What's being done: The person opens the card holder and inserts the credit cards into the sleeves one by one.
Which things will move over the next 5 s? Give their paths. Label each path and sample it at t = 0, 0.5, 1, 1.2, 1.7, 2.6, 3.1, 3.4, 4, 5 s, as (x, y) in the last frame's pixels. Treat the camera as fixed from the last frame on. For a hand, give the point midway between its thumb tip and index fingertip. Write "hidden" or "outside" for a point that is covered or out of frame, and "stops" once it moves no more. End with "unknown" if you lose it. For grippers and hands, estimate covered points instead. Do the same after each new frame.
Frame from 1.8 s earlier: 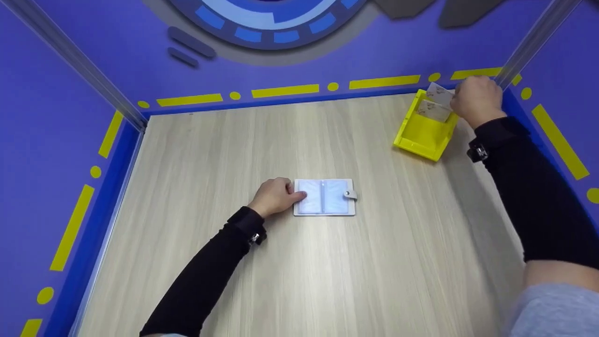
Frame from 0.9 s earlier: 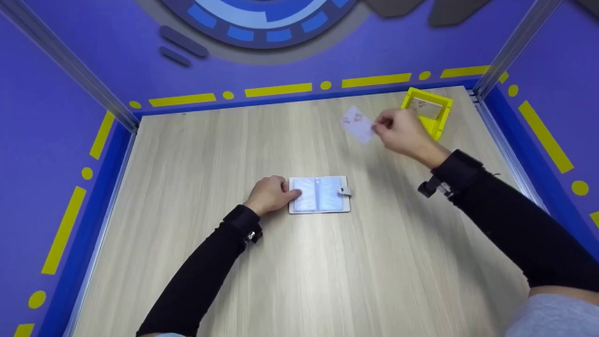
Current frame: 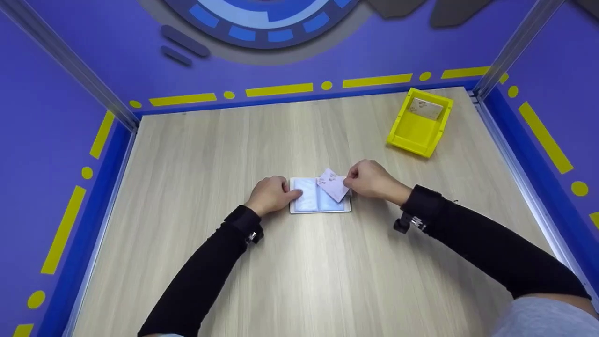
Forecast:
pale pink patterned card: (333, 184) (330, 186) (327, 188) (326, 189) (322, 191) (313, 193) (310, 193) stops
right hand: (351, 188) (349, 193) (346, 197) (343, 199) (338, 201) (326, 204) (324, 201) (323, 197) (343, 181) (341, 182)

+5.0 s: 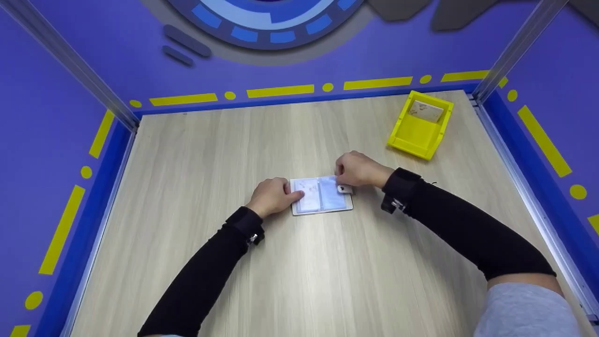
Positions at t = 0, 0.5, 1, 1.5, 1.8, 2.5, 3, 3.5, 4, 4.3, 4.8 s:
right hand: (342, 184) (339, 180) (337, 178) (337, 177) (333, 177) (311, 182) (307, 187) (327, 158) (404, 106) (436, 105) (450, 108)

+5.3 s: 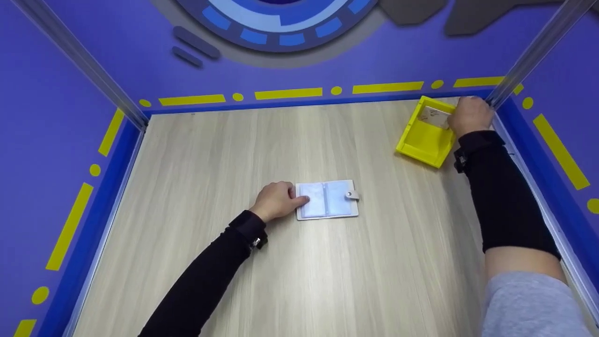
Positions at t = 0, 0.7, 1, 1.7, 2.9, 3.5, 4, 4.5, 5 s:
pale pink patterned card: (435, 118) (438, 113) (439, 112) (390, 122) (335, 192) (329, 196) (324, 197) (321, 198) (318, 199)
right hand: (459, 117) (463, 115) (460, 106) (405, 125) (356, 199) (350, 208) (348, 210) (340, 214) (335, 214)

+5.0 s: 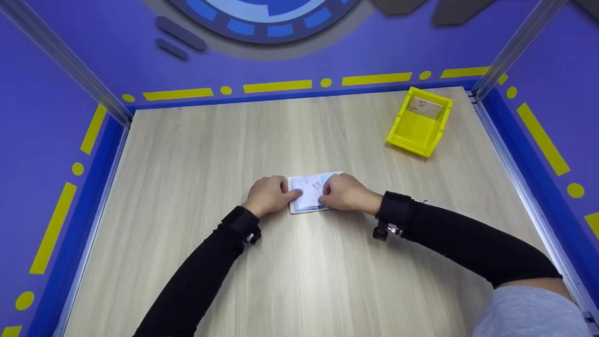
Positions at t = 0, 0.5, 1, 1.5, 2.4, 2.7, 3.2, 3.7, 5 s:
right hand: (328, 206) (325, 205) (324, 200) (320, 198) (347, 194) (355, 190) (369, 181) (349, 176) (310, 194)

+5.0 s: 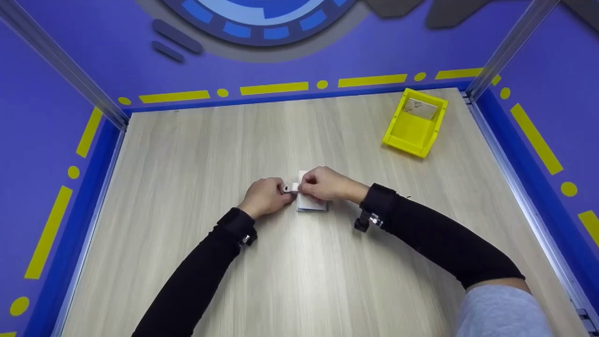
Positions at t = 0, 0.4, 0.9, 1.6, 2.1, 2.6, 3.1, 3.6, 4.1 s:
white card holder with clear sleeves: (313, 191) (313, 191) (316, 188) (316, 190) (319, 183) (333, 150) (317, 179) (318, 184) (321, 183)
left hand: (292, 201) (293, 197) (293, 195) (289, 197) (290, 198) (291, 198) (291, 199) (291, 199) (310, 198)
right hand: (307, 195) (312, 196) (322, 191) (323, 185) (323, 176) (331, 155) (314, 183) (324, 182) (343, 186)

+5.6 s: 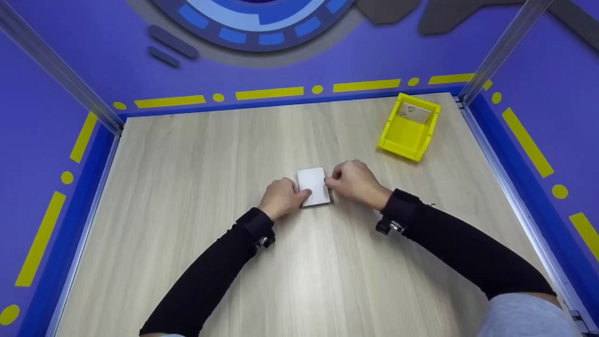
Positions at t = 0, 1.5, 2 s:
right hand: (334, 188) (323, 190) (320, 191)

